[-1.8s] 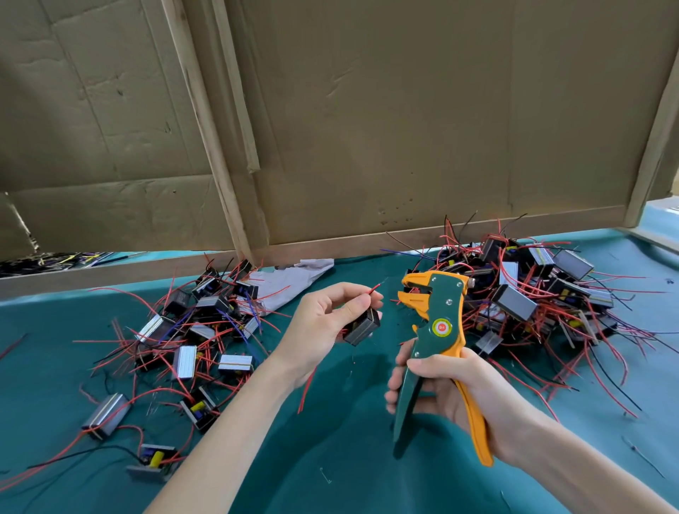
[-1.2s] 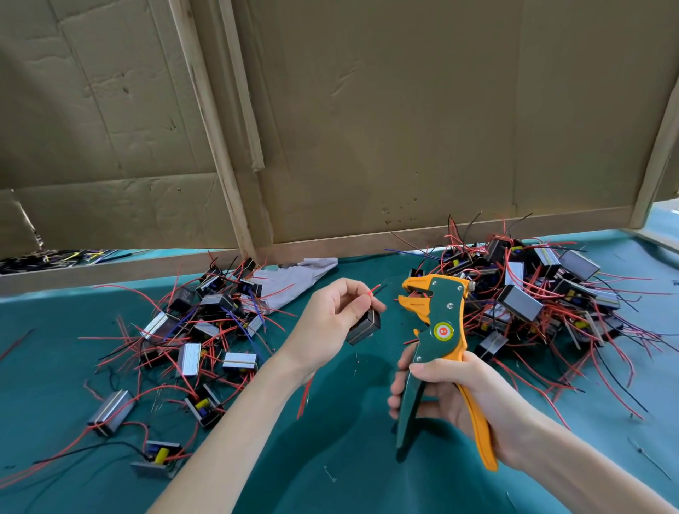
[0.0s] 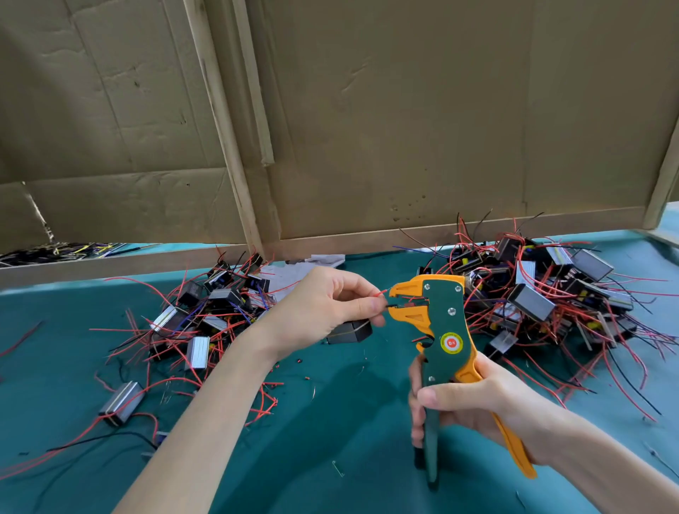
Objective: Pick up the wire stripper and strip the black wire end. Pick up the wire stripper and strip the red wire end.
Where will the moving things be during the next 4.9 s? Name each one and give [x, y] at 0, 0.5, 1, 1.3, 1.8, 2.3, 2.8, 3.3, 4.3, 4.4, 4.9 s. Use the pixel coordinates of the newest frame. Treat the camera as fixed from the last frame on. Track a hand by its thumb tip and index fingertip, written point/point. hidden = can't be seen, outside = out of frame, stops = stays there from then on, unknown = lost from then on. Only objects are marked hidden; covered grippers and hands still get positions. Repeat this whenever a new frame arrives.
green and orange wire stripper: [449, 354] [452, 349] [457, 338] [461, 333] [453, 346] [449, 355] [453, 364] [452, 347] [459, 340] stops
small module with red and black wires: [349, 331] [352, 330] [365, 349] [361, 355] [361, 326] [355, 340] [349, 348] [391, 250] hidden hidden hidden
small module with red and black wires: [248, 356] [248, 356] [248, 356] [248, 356] [248, 356] [248, 356] [248, 356] [248, 356] [273, 335] [289, 324] [324, 369]
left hand: [385, 301]/[388, 309] [377, 301]/[373, 304] [389, 343]/[387, 343] [377, 335]/[386, 343] [380, 291]/[392, 303] [386, 302]/[389, 326] [386, 313]/[385, 332] [376, 225]/[393, 226] [276, 341]/[276, 319] [302, 329]/[295, 311] [328, 339]/[331, 357]
right hand: [409, 401]/[411, 394] [407, 385]/[411, 384] [415, 376]/[409, 369] [421, 368]/[414, 363] [418, 390]/[410, 380] [414, 401]/[407, 394] [406, 403]/[422, 410] [410, 378]/[404, 375] [422, 361]/[412, 357] stops

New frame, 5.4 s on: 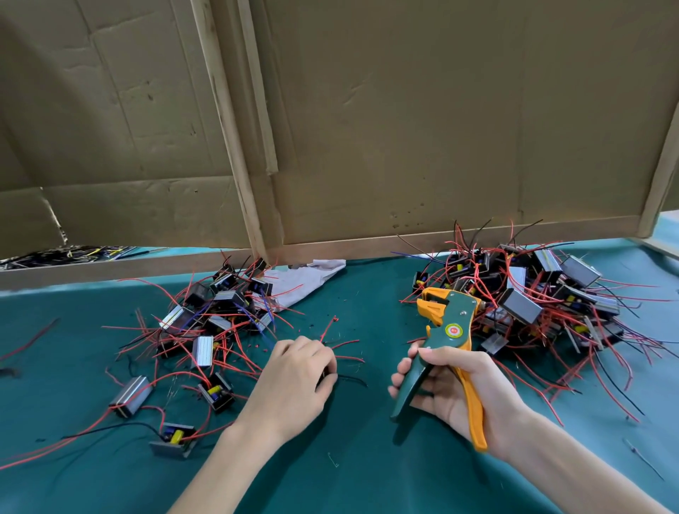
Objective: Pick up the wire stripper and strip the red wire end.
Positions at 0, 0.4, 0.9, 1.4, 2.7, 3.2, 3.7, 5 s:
green and orange wire stripper: [451, 341] [450, 342] [449, 344] [449, 344] [434, 360] [451, 349] [458, 349] [476, 332]
small module with red and black wires: [323, 366] [325, 369] [319, 367] [314, 365] [353, 373] [365, 368] [370, 357] [377, 362]
left hand: [339, 370]/[335, 373] [329, 342]/[339, 340] [331, 360]/[313, 329] [348, 365]/[351, 353] [347, 348]/[350, 357] [341, 354]/[335, 354] [368, 368]/[345, 345] [370, 356]/[372, 354]
right hand: [415, 363]/[404, 359] [413, 363]/[404, 361] [411, 364]/[405, 362] [412, 366]/[403, 362] [395, 387]/[381, 389] [413, 368]/[402, 366] [423, 366]/[409, 364] [440, 330]/[433, 339]

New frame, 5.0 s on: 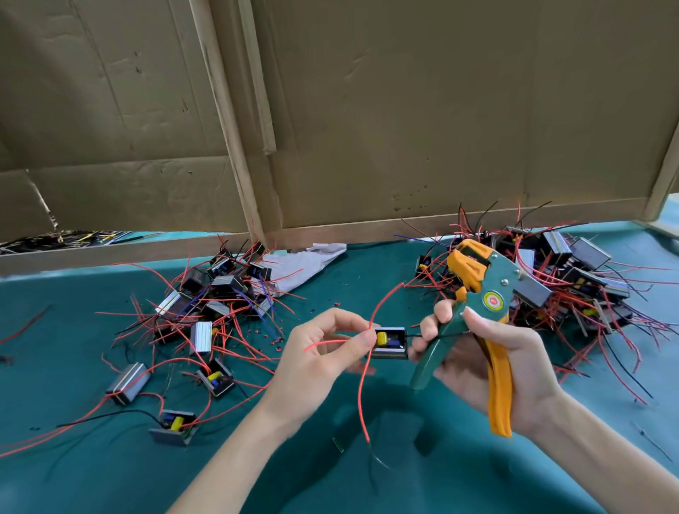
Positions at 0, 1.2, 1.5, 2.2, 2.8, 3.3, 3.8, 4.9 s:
green and orange wire stripper: [486, 313] [469, 316] [474, 312] [458, 326] [461, 326] [455, 324] [443, 333] [436, 337]
small module with red and black wires: [388, 342] [362, 329] [361, 324] [362, 323] [388, 341] [397, 356] [389, 374] [377, 370]
loose red wire: [361, 394] [395, 320] [392, 316] [380, 333] [399, 380] [415, 399] [415, 420] [401, 418]
left hand: [375, 338]/[377, 336] [339, 334]/[363, 319] [343, 332]/[362, 319] [343, 325]/[354, 310] [366, 335]/[369, 334] [377, 341]/[375, 351] [377, 342]/[376, 350] [416, 359]/[425, 353]
right hand: [449, 311]/[441, 320] [451, 316]/[395, 317] [455, 307]/[405, 309] [424, 320]/[380, 329] [436, 337]/[385, 332] [420, 337]/[381, 344] [415, 355]/[375, 364] [404, 362]/[374, 361]

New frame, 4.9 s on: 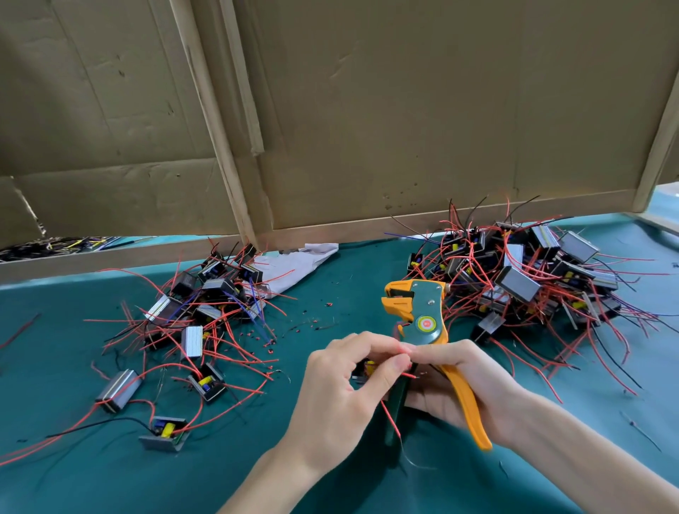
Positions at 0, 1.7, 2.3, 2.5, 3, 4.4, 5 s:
green and orange wire stripper: [426, 335] [436, 328] [455, 316] [455, 317] [452, 316] [444, 331] [445, 336]
small module with red and black wires: [367, 370] [362, 361] [342, 364] [343, 364] [334, 294] [338, 309] [336, 319]
loose red wire: [390, 419] [434, 446] [434, 419] stops
left hand: [405, 358]/[415, 352] [373, 336]/[371, 345] [353, 331]/[351, 339] [357, 331]/[356, 337] [352, 256]/[355, 260] [358, 281]/[369, 273] [368, 288]/[377, 288]
right hand: [395, 361]/[366, 361] [397, 337]/[367, 343] [418, 326]/[403, 329] [414, 329]/[403, 334] [421, 339]/[400, 354] [408, 371]/[404, 375] [401, 372]/[412, 386]

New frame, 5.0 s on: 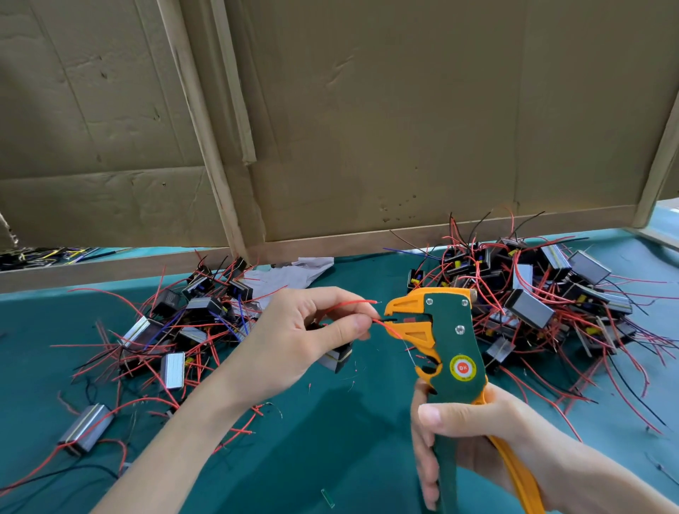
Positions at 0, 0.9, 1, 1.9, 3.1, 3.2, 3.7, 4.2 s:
green and orange wire stripper: [460, 378] [456, 371] [457, 370] [460, 380] [461, 379] [460, 381] [452, 378] [453, 362]
small module with red and black wires: [335, 355] [339, 336] [342, 344] [346, 370] [346, 374] [341, 379] [342, 371] [538, 209]
left hand: [372, 319]/[382, 319] [372, 298]/[371, 306] [384, 304]/[372, 315] [384, 312]/[386, 322] [385, 324]/[388, 321] [383, 324]/[389, 325] [367, 328]/[368, 339] [523, 227]/[528, 187]
right hand: [411, 423]/[423, 435] [407, 420]/[404, 417] [406, 418]/[405, 415] [409, 427]/[407, 425] [414, 427]/[412, 430] [415, 430]/[412, 433] [400, 431]/[410, 438] [422, 414]/[389, 388]

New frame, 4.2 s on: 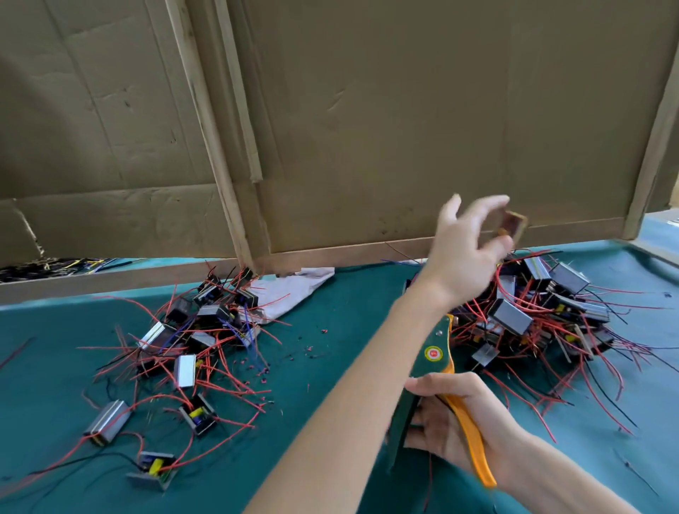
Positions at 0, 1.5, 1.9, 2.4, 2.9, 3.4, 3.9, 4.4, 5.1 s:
green and orange wire stripper: [433, 365] [438, 353] [442, 350] [443, 351] [445, 345] [435, 355] [436, 362] [441, 375] [438, 372]
small module with purple, red and black wires: [211, 315] [236, 251] [330, 349] [329, 361] [346, 351] [323, 352] [321, 357] [315, 363] [319, 355]
left hand: [498, 243]/[504, 207] [245, 245]/[241, 245] [334, 338]/[320, 329] [341, 388]/[360, 379] [348, 304]/[342, 292] [347, 297]/[357, 293] [373, 306]/[376, 311] [375, 314]/[374, 317] [367, 303]/[374, 320]
right hand: [402, 409]/[377, 388] [408, 381]/[397, 375] [410, 375]/[399, 369] [410, 373]/[400, 368] [410, 374]/[404, 372] [404, 391]/[394, 383] [404, 401]/[395, 391] [390, 404]/[405, 411] [394, 406]/[393, 394]

